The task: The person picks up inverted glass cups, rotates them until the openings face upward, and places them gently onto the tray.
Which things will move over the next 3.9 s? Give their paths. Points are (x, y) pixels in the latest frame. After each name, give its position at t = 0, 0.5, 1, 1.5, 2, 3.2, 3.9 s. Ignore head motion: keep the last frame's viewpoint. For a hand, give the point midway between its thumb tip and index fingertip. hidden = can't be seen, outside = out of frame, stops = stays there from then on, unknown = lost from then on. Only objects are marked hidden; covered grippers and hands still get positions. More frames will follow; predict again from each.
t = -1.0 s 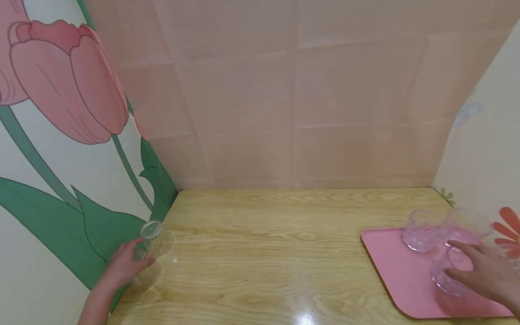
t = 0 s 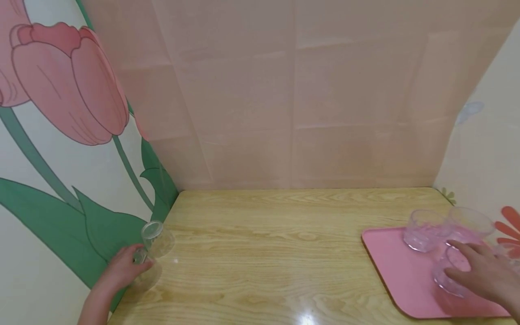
clear glass cup: (146, 271) (146, 270) (150, 268) (156, 262) (164, 259) (184, 244) (202, 236)
left hand: (156, 253) (156, 253) (158, 251) (163, 247) (171, 244) (195, 231) (209, 223)
right hand: (456, 253) (456, 254) (458, 253) (455, 245) (440, 240) (395, 236) (374, 231)

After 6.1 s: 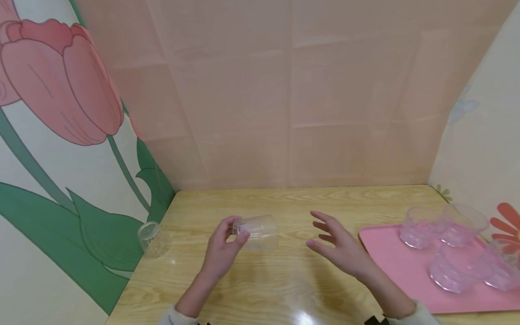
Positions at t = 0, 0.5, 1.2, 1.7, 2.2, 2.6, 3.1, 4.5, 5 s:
clear glass cup: (257, 233) (267, 233) (279, 236) (283, 237) (285, 239) (285, 240) (290, 241) (334, 245) (355, 243)
left hand: (255, 226) (266, 227) (277, 229) (280, 230) (283, 231) (285, 232) (288, 235) (251, 232) (228, 229)
right hand: (318, 226) (310, 228) (303, 229) (303, 230) (304, 232) (304, 234) (309, 232) (341, 236) (360, 236)

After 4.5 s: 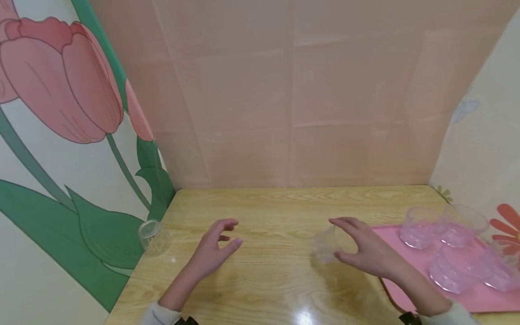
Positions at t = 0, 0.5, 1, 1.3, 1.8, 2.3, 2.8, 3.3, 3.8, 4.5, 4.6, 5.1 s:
clear glass cup: (333, 245) (355, 244) (370, 240) (373, 241) (379, 240) stops
left hand: (250, 231) (227, 228) (201, 223) (189, 220) (175, 218) (170, 218) (167, 219) (166, 220) (167, 224) stops
right hand: (340, 236) (359, 236) (374, 232) (378, 233) (384, 232) (386, 230) stops

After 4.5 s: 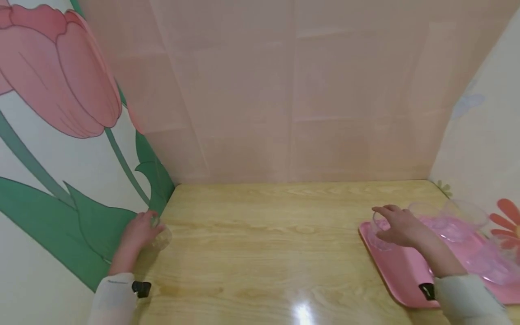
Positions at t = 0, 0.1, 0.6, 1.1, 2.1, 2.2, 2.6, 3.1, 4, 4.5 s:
clear glass cup: (158, 234) (158, 234) (159, 235) (159, 233) (172, 225) (175, 224) (184, 224) (200, 222) (238, 221) (251, 221)
left hand: (169, 221) (168, 221) (169, 222) (168, 221) (181, 212) (184, 211) (191, 211) (206, 210) (240, 207) (251, 206)
right hand: (386, 222) (386, 222) (387, 222) (386, 222) (377, 213) (376, 213) (368, 212) (357, 216) (339, 218) (329, 218)

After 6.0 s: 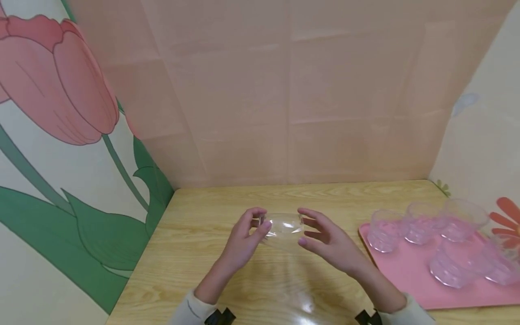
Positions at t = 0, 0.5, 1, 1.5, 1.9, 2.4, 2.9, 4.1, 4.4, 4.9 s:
clear glass cup: (282, 228) (285, 230) (287, 230) (287, 230) (291, 231) (304, 231) (323, 233) (368, 255) (375, 258) (387, 262)
left hand: (279, 218) (282, 218) (283, 221) (284, 220) (287, 222) (289, 222) (295, 225) (339, 241) (348, 243) (362, 246)
right hand: (308, 225) (306, 227) (306, 226) (307, 226) (312, 225) (325, 221) (341, 223) (378, 241) (385, 244) (395, 249)

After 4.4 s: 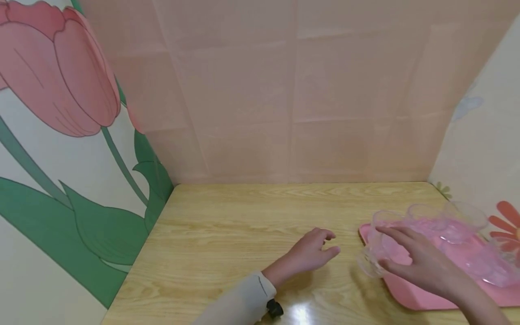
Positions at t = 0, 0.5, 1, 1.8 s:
clear glass cup: (376, 258) (388, 262) (398, 266) (402, 268)
left hand: (348, 243) (362, 246) (375, 248) (384, 251)
right hand: (386, 244) (396, 250) (405, 255) (406, 254)

